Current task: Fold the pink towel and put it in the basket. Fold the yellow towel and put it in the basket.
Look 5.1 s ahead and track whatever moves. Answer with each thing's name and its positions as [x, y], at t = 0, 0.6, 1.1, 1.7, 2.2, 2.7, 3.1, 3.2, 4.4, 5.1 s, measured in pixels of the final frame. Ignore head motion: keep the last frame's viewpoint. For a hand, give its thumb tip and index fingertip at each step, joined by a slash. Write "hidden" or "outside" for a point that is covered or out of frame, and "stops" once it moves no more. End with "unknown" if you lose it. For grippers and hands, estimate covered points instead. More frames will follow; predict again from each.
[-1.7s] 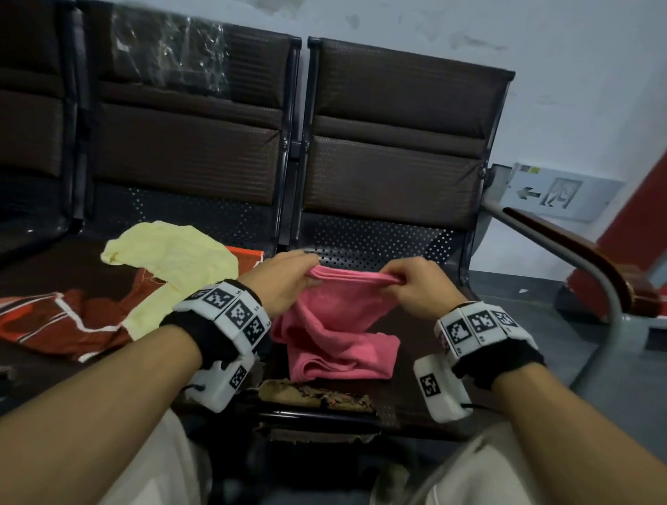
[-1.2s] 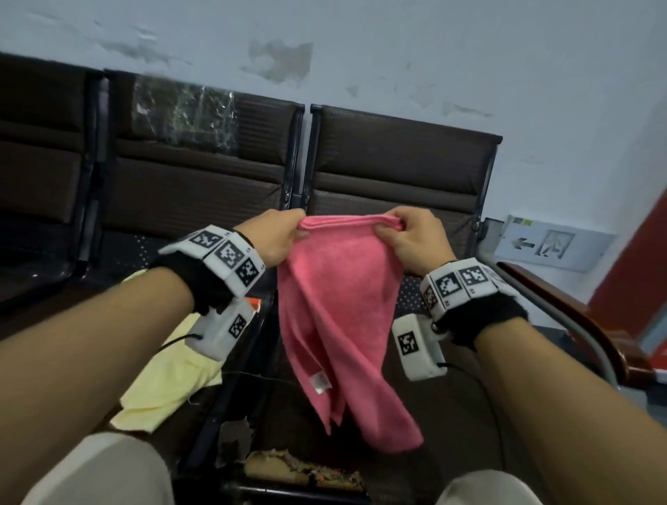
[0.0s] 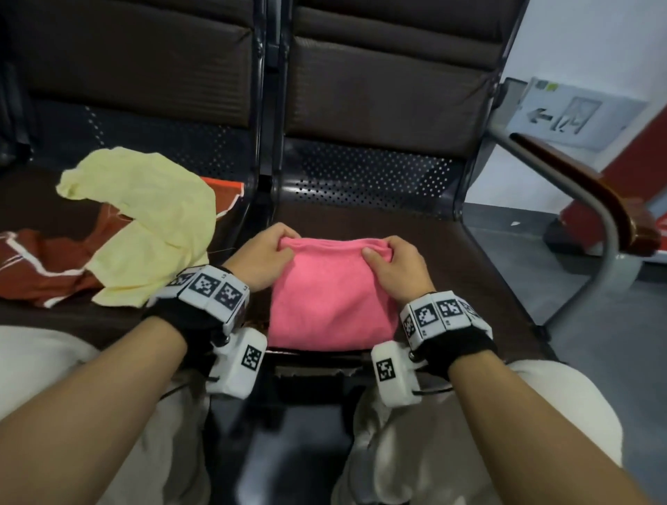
pink towel: [331, 295] [323, 291] [329, 289] [328, 259] [328, 270] [404, 211] outside outside outside hidden
left hand: [289, 247]/[303, 242] [304, 276]/[307, 271] [291, 291]/[286, 292] [292, 247]/[297, 246] [296, 269]/[301, 251] [381, 225]/[371, 212] [536, 292]/[525, 290] [566, 360]/[553, 349] [523, 301]/[533, 305] [166, 245]/[164, 228]
right hand: [365, 247]/[371, 251] [352, 341]/[347, 308] [363, 305]/[355, 286] [357, 256]/[362, 250] [344, 254]/[356, 259] [397, 176]/[417, 147] [646, 278]/[645, 268] outside [559, 362]/[551, 359] [211, 228]/[213, 226]

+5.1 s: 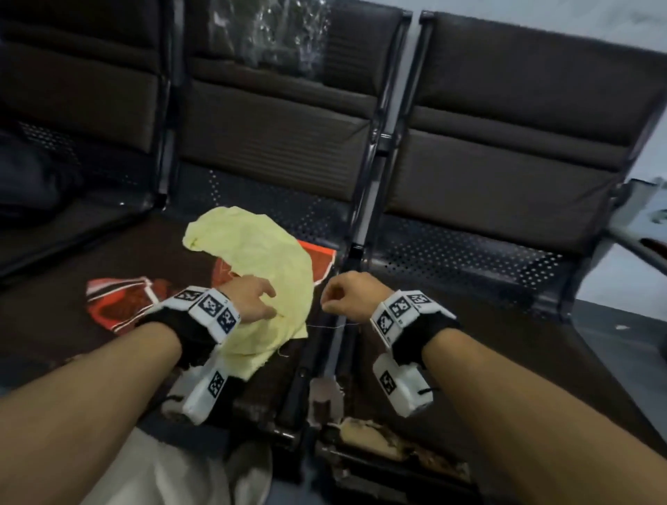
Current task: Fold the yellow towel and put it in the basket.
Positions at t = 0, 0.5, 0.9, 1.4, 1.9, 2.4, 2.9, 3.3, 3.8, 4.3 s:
yellow towel: [263, 273] [263, 276] [322, 292] [384, 287] [392, 308] [427, 288] [381, 348] [400, 345] [407, 346] [414, 317]
left hand: [275, 316]/[273, 296] [277, 315]/[276, 317] [349, 287]/[350, 285] [458, 226]/[463, 237] [442, 292]/[437, 294] [464, 248]/[472, 270] [409, 350]/[392, 333] [429, 322]/[424, 325] [427, 324]/[433, 309] [415, 310]/[413, 303]
right hand: [322, 307]/[322, 303] [305, 324]/[311, 315] [415, 273]/[422, 267] [476, 251]/[475, 244] [517, 253]/[504, 269] [556, 251]/[542, 247] [448, 382]/[470, 375] [471, 306]/[455, 302] [456, 297]/[458, 313] [566, 253]/[551, 281]

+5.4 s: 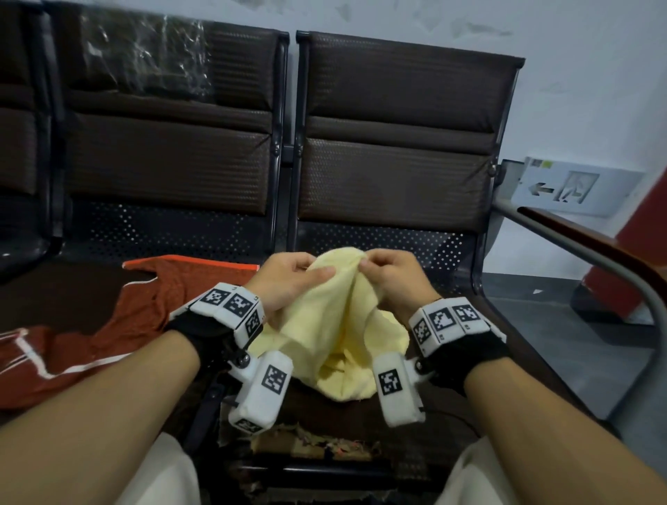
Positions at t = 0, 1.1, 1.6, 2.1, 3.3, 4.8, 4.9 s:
yellow towel: [336, 325] [323, 337] [327, 333] [324, 326] [363, 268] [346, 369] [350, 368]
left hand: [335, 271]/[331, 278] [314, 255]/[321, 257] [304, 260]/[319, 254] [249, 250]/[264, 247] [232, 166]/[246, 160] [313, 266]/[324, 267] [319, 269]/[328, 270]
right hand: [358, 262]/[351, 271] [314, 262]/[320, 267] [320, 263]/[345, 266] [372, 351]/[397, 348] [521, 196]/[521, 196] [367, 296]/[365, 302] [359, 275]/[365, 285]

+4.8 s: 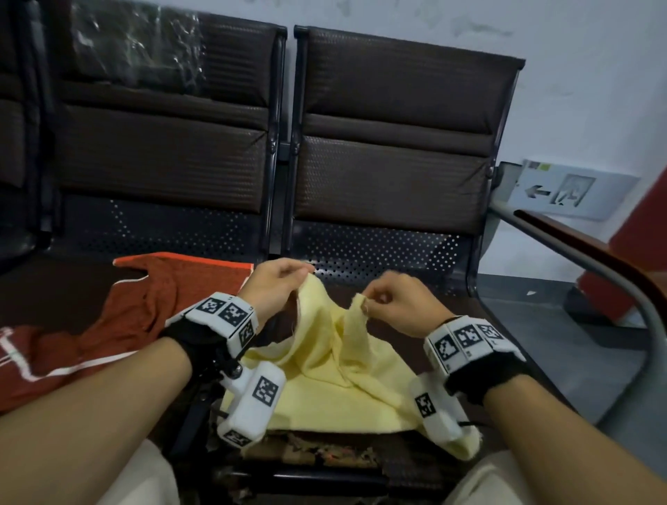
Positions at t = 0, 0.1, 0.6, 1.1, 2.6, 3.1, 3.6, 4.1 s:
yellow towel: [339, 375] [342, 374] [337, 376] [339, 369] [341, 281] [351, 290] [348, 420] [341, 388]
left hand: [307, 269]/[318, 270] [313, 273]/[323, 273] [323, 274]/[334, 282] [291, 260]/[310, 263] [293, 142]/[292, 150] [305, 242]/[310, 249] [303, 370]/[314, 373] [304, 325]/[310, 304]
right hand: [361, 300]/[359, 307] [354, 279]/[359, 290] [325, 292]/[331, 294] [335, 304]/[361, 320] [397, 143]/[399, 153] [415, 255]/[413, 267] [393, 364]/[401, 372] [380, 331]/[389, 324]

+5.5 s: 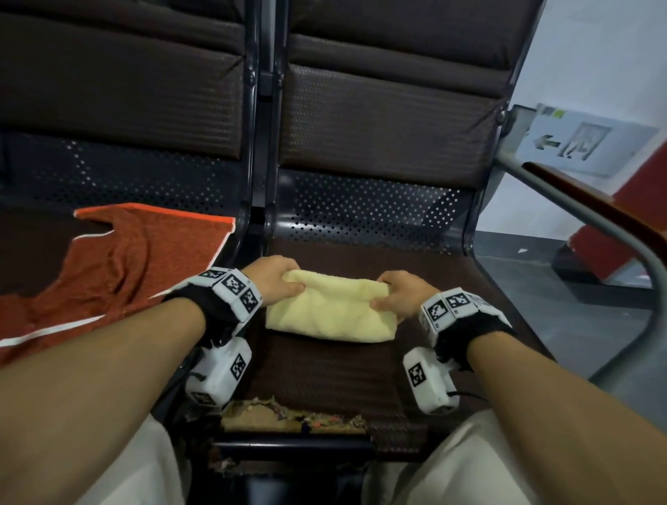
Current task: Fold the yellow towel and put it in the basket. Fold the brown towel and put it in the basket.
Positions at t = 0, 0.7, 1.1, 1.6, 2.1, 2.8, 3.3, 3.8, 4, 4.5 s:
yellow towel: [332, 307] [328, 307] [386, 284] outside outside outside hidden hidden hidden hidden
left hand: [303, 283]/[302, 278] [305, 306]/[306, 280] [406, 308]/[414, 204] outside outside [577, 490]/outside [313, 229]/[316, 241] [126, 316]/[133, 304] [133, 312]/[131, 291] [154, 309]/[159, 315]
right hand: [368, 302]/[372, 290] [350, 275]/[361, 265] [427, 208]/[404, 166] outside outside outside [414, 266]/[399, 263] [180, 294]/[173, 282] [170, 315]/[169, 310] [205, 327]/[192, 277]

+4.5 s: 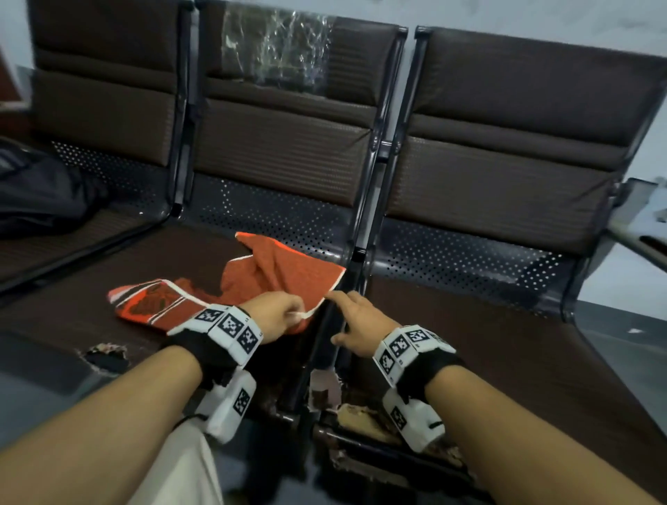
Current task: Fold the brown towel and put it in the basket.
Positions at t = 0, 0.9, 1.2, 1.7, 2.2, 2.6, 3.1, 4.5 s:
rust-brown towel with white and orange trim: [255, 283] [418, 351] [409, 360] [416, 360] [433, 347] [410, 344] [422, 336] [399, 371]
left hand: [301, 316]/[302, 322] [404, 312]/[386, 316] [407, 319]/[404, 317] [398, 312]/[402, 313] [430, 297]/[435, 305] [416, 285]/[414, 294] [419, 294]/[388, 292] [397, 287]/[404, 264]
right hand: [331, 338]/[324, 297] [494, 285]/[485, 286] [443, 351]/[441, 327] [478, 404]/[502, 401] [460, 286]/[459, 281] [435, 282]/[434, 301] [538, 243]/[526, 271] [403, 313]/[410, 312]

